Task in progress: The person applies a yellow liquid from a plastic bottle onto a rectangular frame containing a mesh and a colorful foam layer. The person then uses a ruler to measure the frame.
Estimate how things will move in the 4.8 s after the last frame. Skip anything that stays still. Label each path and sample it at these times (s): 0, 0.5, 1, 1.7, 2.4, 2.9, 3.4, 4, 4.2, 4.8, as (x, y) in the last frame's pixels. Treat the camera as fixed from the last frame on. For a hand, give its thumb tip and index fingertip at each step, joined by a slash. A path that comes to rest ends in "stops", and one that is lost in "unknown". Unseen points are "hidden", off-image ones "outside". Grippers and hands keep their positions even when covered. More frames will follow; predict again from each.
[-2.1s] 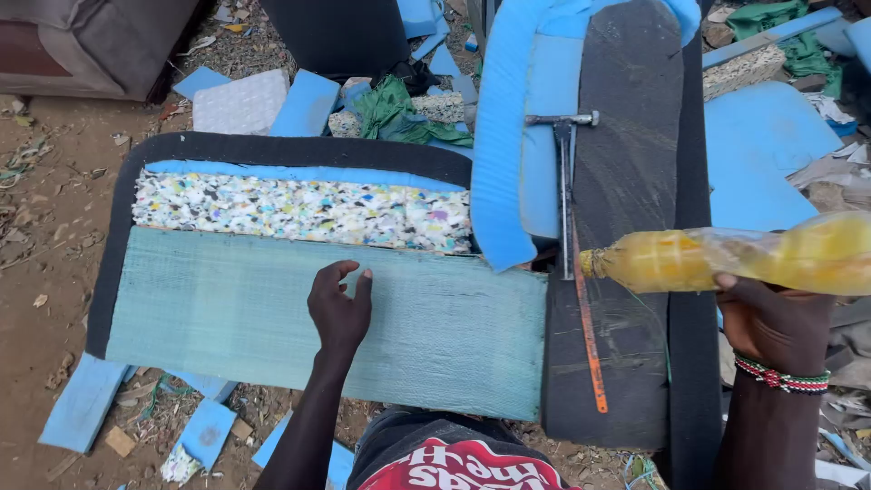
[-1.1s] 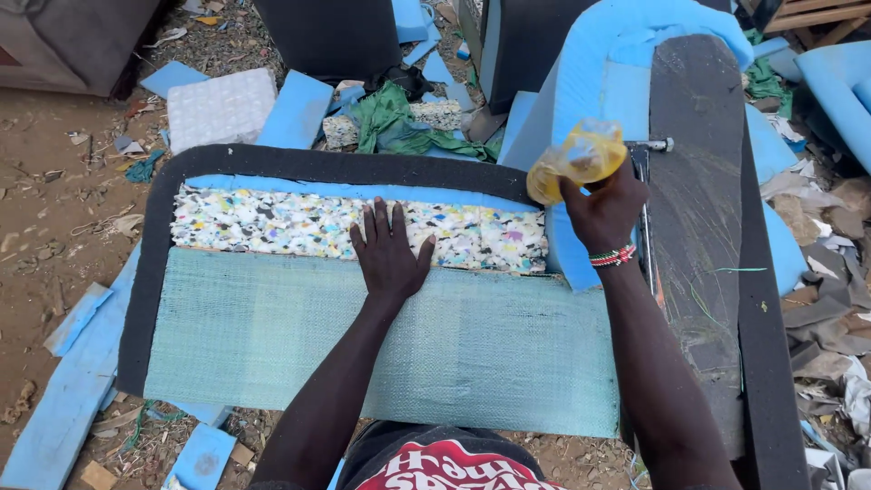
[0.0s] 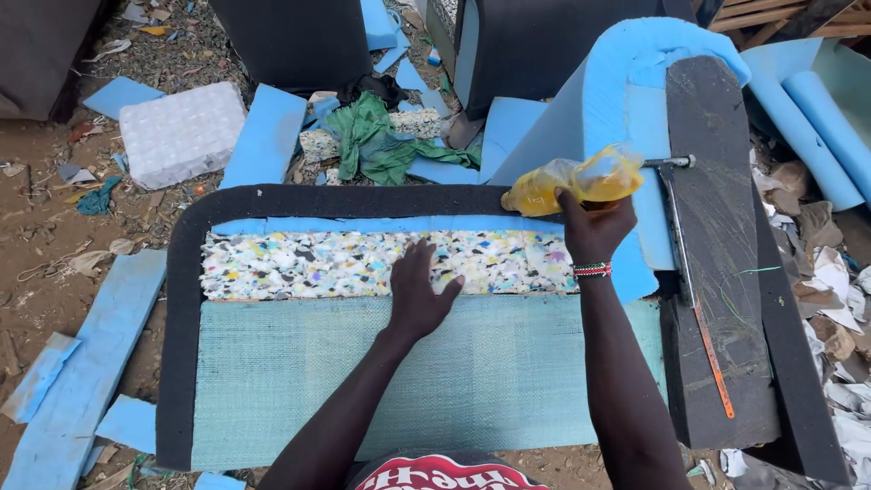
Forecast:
plastic bottle of yellow glue: (574, 182) (567, 173) (520, 159) (610, 180) (618, 204) (604, 184) (367, 218) (478, 189) (449, 167) (209, 174)
left hand: (459, 280)/(431, 247) (331, 280)/(273, 259) (326, 280)/(270, 260) (323, 279)/(269, 261) (320, 279)/(266, 260) (321, 279)/(265, 259) (384, 282)/(359, 225) (216, 281)/(191, 271) (205, 303)/(152, 316) (210, 352)/(159, 369)
right hand: (569, 187)/(604, 176) (552, 178)/(587, 171) (509, 166)/(536, 154) (603, 190)/(635, 174) (614, 220)/(640, 204) (581, 181)/(627, 172) (385, 271)/(408, 213) (454, 220)/(465, 176) (442, 189)/(452, 154) (201, 203)/(204, 173)

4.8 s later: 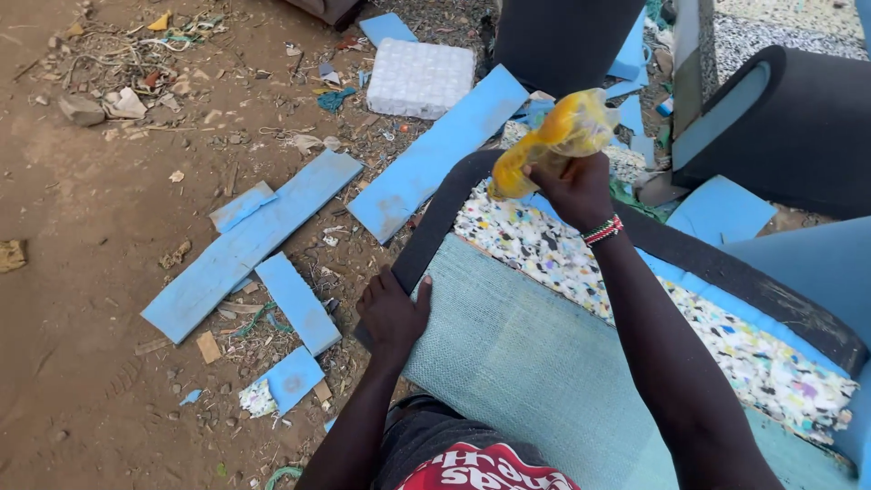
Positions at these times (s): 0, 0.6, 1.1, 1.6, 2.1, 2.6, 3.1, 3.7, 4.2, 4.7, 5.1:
plastic bottle of yellow glue: (548, 144) (477, 139) (473, 126) (440, 154) (444, 137) (397, 207) (384, 230) (359, 249) (347, 276) (365, 254) (353, 291)
left hand: (431, 279)/(385, 268) (432, 279)/(388, 268) (429, 278)/(388, 268) (429, 279)/(388, 268) (426, 303)/(379, 280) (407, 333)/(363, 309) (403, 335)/(357, 313) (412, 356)/(357, 316) (412, 354)/(361, 316) (415, 352)/(362, 314) (424, 369)/(358, 313)
right hand: (526, 164)/(542, 141) (467, 153)/(478, 134) (463, 137)/(478, 123) (435, 165)/(443, 150) (437, 147)/(449, 134) (394, 220)/(422, 219) (381, 246)/(391, 228) (358, 260)/(364, 235) (345, 286)/(351, 267) (357, 270)/(368, 255) (343, 307)/(356, 290)

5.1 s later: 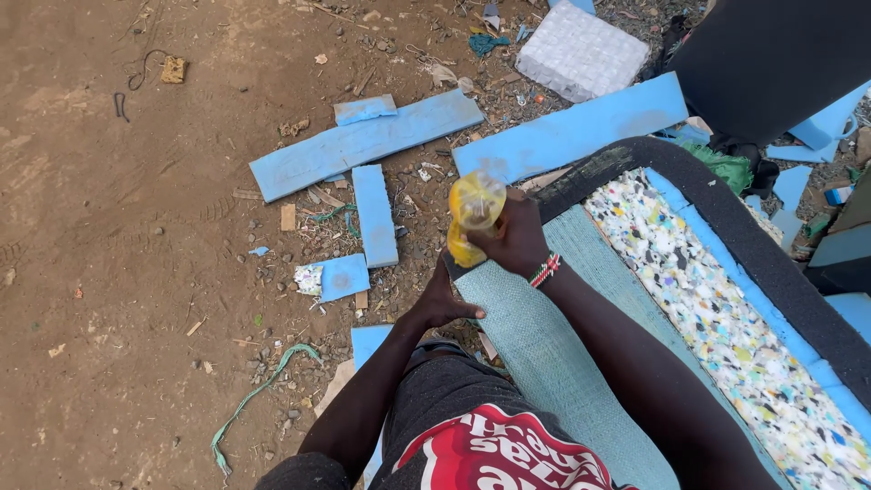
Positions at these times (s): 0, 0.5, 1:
plastic bottle of yellow glue: (474, 215) (458, 209) (567, 232)
right hand: (459, 224)/(475, 215) (457, 223)/(467, 206) (543, 251)/(558, 220)

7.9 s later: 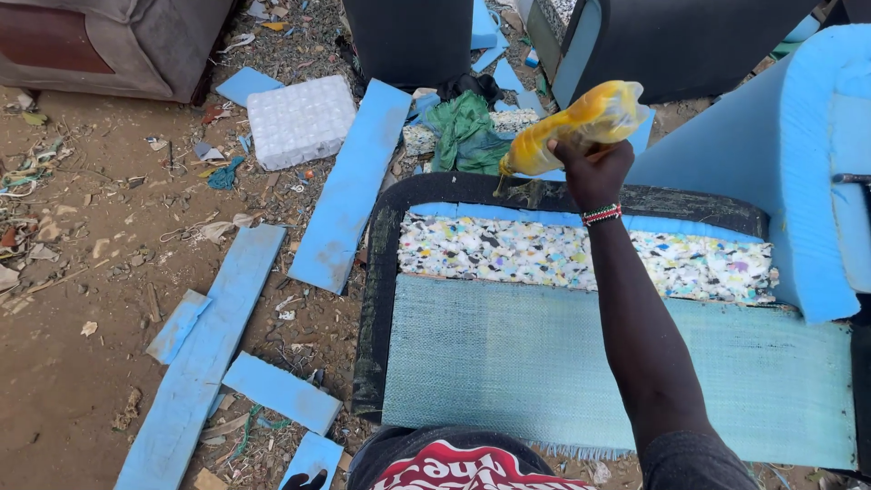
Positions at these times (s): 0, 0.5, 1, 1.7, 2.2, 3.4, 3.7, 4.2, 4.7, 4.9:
plastic bottle of yellow glue: (572, 131) (550, 135) (554, 140) (534, 167) (610, 273) (496, 137) (432, 144) (408, 145) (411, 137) (430, 167)
right hand: (550, 140)/(575, 118) (542, 149)/(554, 130) (535, 152)/(552, 132) (516, 180)/(532, 162) (589, 276)/(615, 261) (587, 317)/(602, 292) (599, 327)/(609, 305) (584, 322)/(594, 301) (594, 326)/(600, 305) (576, 316)/(582, 295)

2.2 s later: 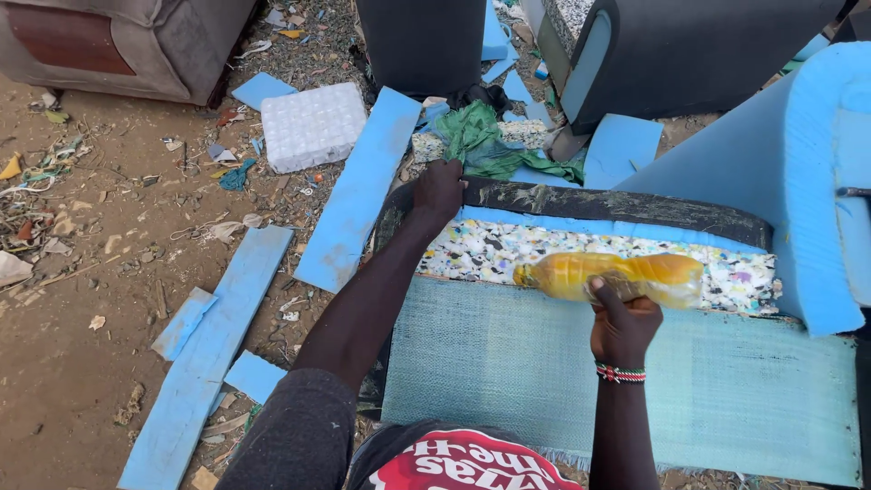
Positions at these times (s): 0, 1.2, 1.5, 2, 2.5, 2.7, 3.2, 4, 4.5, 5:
plastic bottle of yellow glue: (612, 278) (503, 141) (440, 147) (418, 146) (420, 139) (438, 168) (419, 205) (534, 227) (457, 177) (451, 172)
left hand: (467, 181)/(456, 174) (511, 158)/(497, 139) (454, 165)/(439, 143) (432, 160)/(414, 147) (435, 157)/(418, 138) (445, 158)/(433, 161) (417, 198)/(413, 208) (415, 305)/(381, 249) (331, 360)/(315, 347) (306, 365)/(292, 354)
right hand: (592, 280)/(618, 266) (589, 319)/(604, 295) (601, 329)/(611, 309) (586, 325)/(596, 304) (596, 329)/(602, 309) (578, 319)/(585, 298) (577, 323)/(581, 303) (504, 254)/(520, 220) (440, 196)/(456, 172) (433, 194)/(448, 172)

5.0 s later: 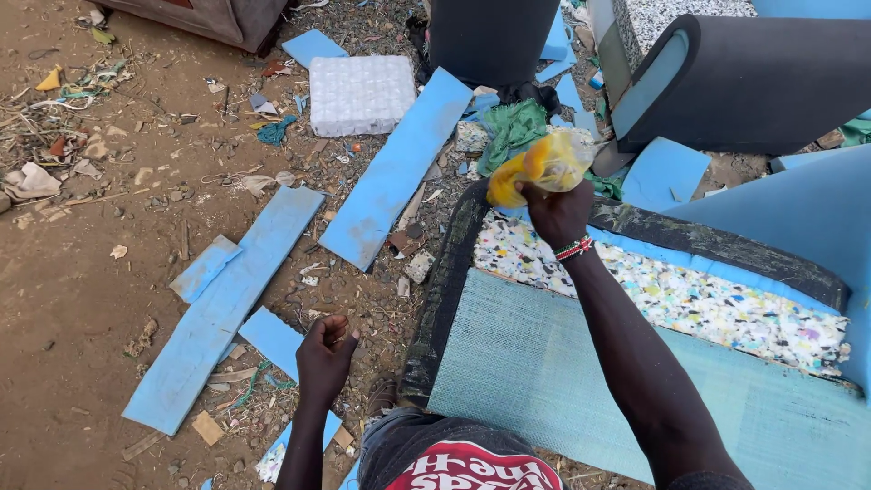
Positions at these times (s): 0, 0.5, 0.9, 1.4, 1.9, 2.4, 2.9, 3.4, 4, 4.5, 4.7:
plastic bottle of yellow glue: (542, 167) (541, 152) (524, 151) (522, 144) (501, 150) (470, 213) (497, 233) (498, 270) (518, 252) (520, 279) (482, 363)
left hand: (357, 332)/(343, 319) (345, 337)/(335, 324) (338, 338)/(327, 324) (329, 341)/(320, 327) (324, 347)/(314, 335) (325, 344)/(317, 329) (323, 342)/(314, 330) (330, 349)/(321, 335) (345, 345)/(336, 332) (385, 340)/(386, 330) (406, 337)/(413, 329)
right hand: (518, 187)/(539, 167) (523, 162)/(540, 144) (503, 167)/(522, 144) (502, 157)/(519, 141) (486, 168)/(499, 149) (461, 233)/(469, 215) (486, 240)/(501, 234) (497, 273)/(501, 268) (489, 275)/(505, 259) (492, 289)/(501, 280) (481, 362)/(488, 355)

